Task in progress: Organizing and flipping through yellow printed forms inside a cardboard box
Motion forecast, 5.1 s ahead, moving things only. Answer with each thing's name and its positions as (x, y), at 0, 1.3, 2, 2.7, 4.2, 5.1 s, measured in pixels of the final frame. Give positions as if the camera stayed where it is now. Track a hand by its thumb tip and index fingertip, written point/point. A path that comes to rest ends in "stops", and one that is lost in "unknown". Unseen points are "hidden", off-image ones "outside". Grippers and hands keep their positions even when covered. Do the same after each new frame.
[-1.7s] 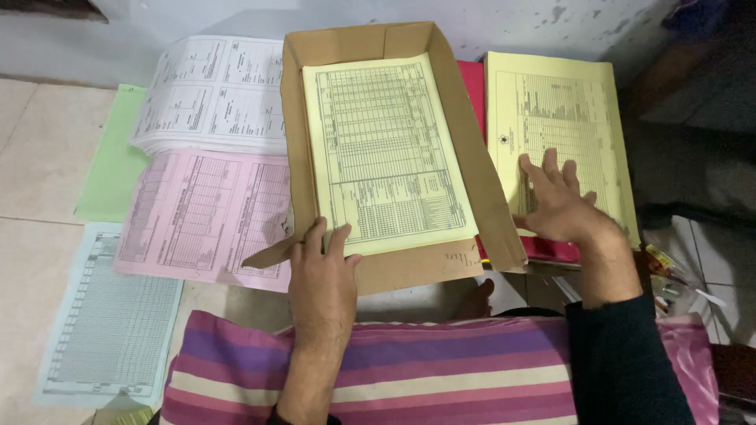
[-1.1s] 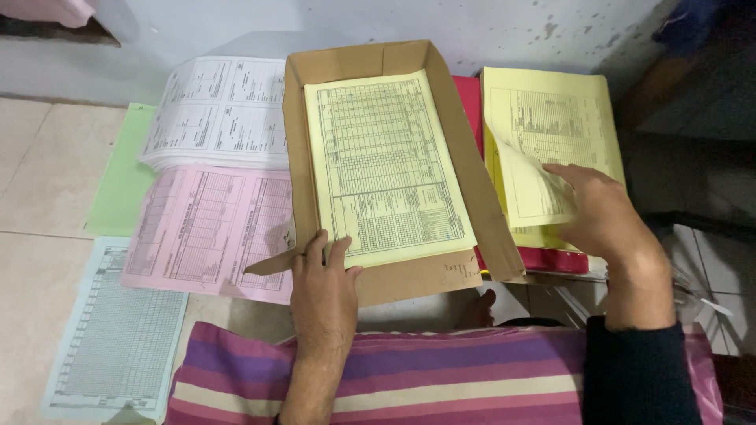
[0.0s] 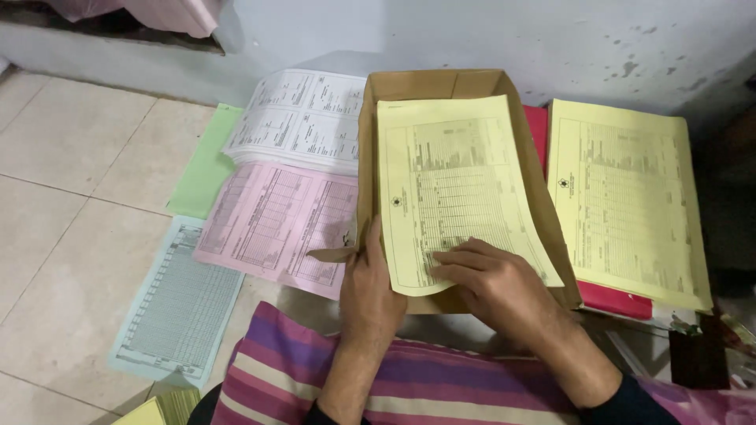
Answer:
yellow form with round emblem: (626, 201) (626, 201) (626, 201) (632, 203) (446, 191) (445, 185)
left hand: (400, 283)/(374, 213) (408, 277)/(395, 249) (407, 278)/(395, 249) (409, 277)/(398, 248) (435, 293)/(386, 217) (412, 278)/(401, 244)
right hand: (454, 276)/(440, 277) (463, 248)/(467, 220) (556, 255)/(571, 199) (574, 249)/(582, 207) (440, 279)/(424, 253) (486, 247)/(491, 217)

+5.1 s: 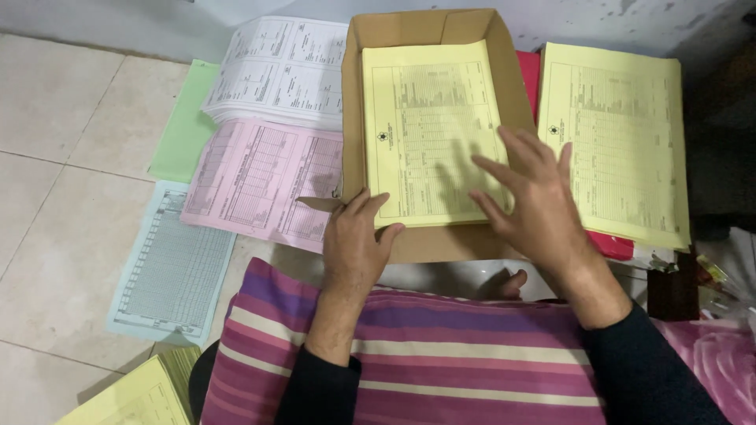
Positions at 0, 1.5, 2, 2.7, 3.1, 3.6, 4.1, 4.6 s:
yellow form with round emblem: (613, 142) (603, 125) (527, 102) (433, 144) (435, 137) stops
left hand: (401, 228)/(389, 195) (397, 228)/(382, 193) (404, 227)/(374, 184) (423, 246)/(385, 175) (412, 235)/(389, 188) (409, 230)/(392, 196) stops
right hand: (474, 192)/(478, 163) (625, 204)/(617, 136) (565, 159)/(542, 137) (444, 236)/(412, 204) (452, 248)/(453, 192) (471, 227)/(474, 180) (563, 152)/(580, 126) (558, 183)/(578, 146)

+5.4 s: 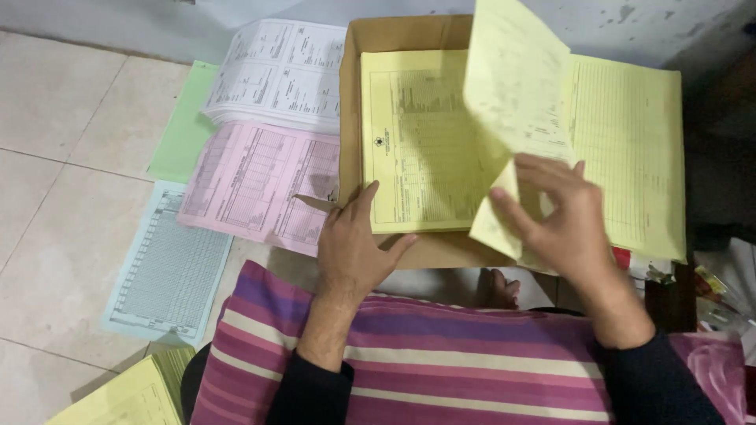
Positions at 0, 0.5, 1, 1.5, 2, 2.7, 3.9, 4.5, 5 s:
yellow form with four panels: (520, 124) (433, 176) (426, 142) (434, 139) (434, 139) (434, 139) (434, 139) hidden hidden
yellow form with long ruled table: (624, 153) (624, 153) (624, 153) (624, 153) (624, 153) (624, 153) (605, 113) (445, 143) (431, 137)
left hand: (415, 239)/(377, 180) (384, 235)/(371, 174) (385, 240)/(375, 178) (393, 236)/(388, 201) (403, 235)/(390, 204) (400, 231)/(389, 200) (397, 235)/(381, 201) (412, 243)/(364, 165) (408, 253)/(390, 196)
right hand: (495, 193)/(502, 183) (471, 301)/(451, 204) (469, 242)/(463, 200) (537, 168)/(545, 136) (546, 214)/(577, 157) (549, 216)/(575, 160) (655, 165)/(639, 133) (425, 240)/(411, 194) (472, 238)/(476, 181)

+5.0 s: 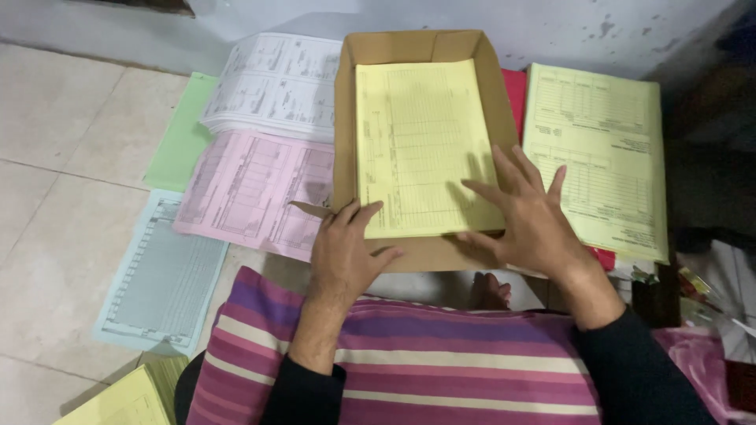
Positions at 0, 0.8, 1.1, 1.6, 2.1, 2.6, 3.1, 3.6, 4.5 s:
yellow form with two tables: (594, 156) (600, 154) (585, 147) (454, 169) (469, 189) (477, 141) (419, 149) (415, 144) (414, 144)
left hand: (400, 257)/(381, 202) (402, 242)/(380, 209) (398, 239)/(373, 204) (404, 244)/(358, 184) (404, 239)/(354, 178) (403, 248)/(356, 178) (393, 238)/(370, 202) (397, 235)/(369, 204) (387, 236)/(367, 194)
right hand: (461, 242)/(464, 186) (554, 206)/(571, 168) (606, 219)/(617, 232) (479, 119)/(491, 147) (550, 147)/(555, 101) (569, 141)/(581, 113) (473, 218)/(484, 155) (473, 236)/(481, 153) (473, 244)/(477, 154)

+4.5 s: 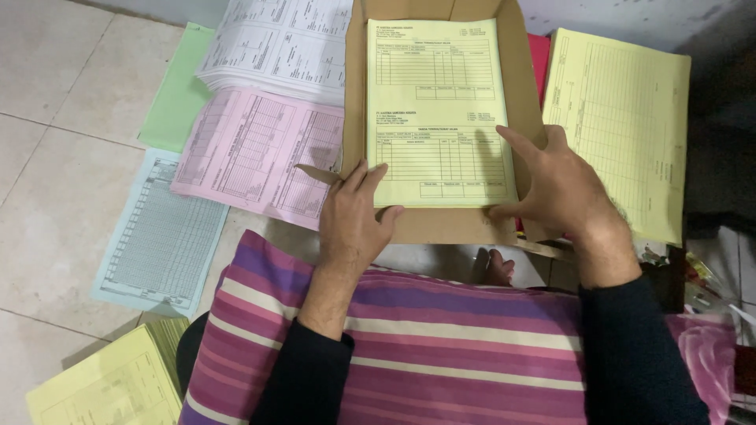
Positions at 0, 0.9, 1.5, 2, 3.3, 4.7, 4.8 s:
yellow form with long ruled table: (617, 132) (617, 132) (617, 132) (617, 132) (615, 131) (473, 137) (469, 137)
left hand: (400, 209)/(382, 164) (399, 212)/(388, 168) (407, 210)/(387, 171) (406, 209)/(385, 171) (406, 208)/(387, 172) (398, 213)/(378, 148) (402, 226)/(377, 149)
right hand: (491, 221)/(502, 127) (551, 173)/(596, 116) (552, 193)/(582, 132) (551, 191)/(581, 129) (572, 188)/(599, 140) (452, 222)/(443, 226) (447, 224)/(437, 230)

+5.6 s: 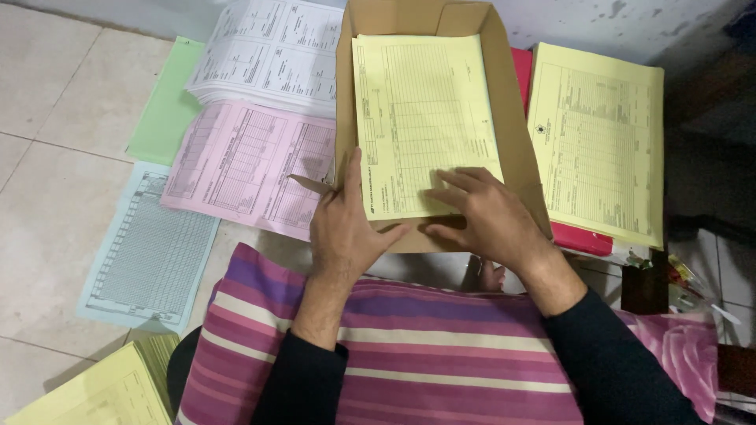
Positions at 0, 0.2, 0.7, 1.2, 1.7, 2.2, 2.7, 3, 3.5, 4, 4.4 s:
yellow form with round emblem: (598, 139) (598, 139) (598, 139) (598, 139) (598, 139) (598, 139) (589, 120) (547, 106) (406, 143) (418, 130) (422, 129)
left hand: (407, 228)/(355, 146) (412, 231)/(366, 152) (407, 222)/(372, 165) (399, 220)/(378, 184) (403, 219)/(377, 183) (402, 218)/(377, 184) (402, 218)/(373, 184) (401, 219)/(365, 168) (406, 226)/(351, 150) (421, 240)/(365, 156) (408, 217)/(367, 167)
right hand: (429, 230)/(428, 196) (434, 224)/(433, 185) (427, 221)/(441, 174) (425, 219)/(443, 171) (539, 192)/(564, 134) (538, 204)/(556, 150) (633, 172)/(636, 137) (586, 155)/(565, 117) (432, 217)/(404, 174) (439, 234)/(440, 169) (443, 221)/(451, 166)

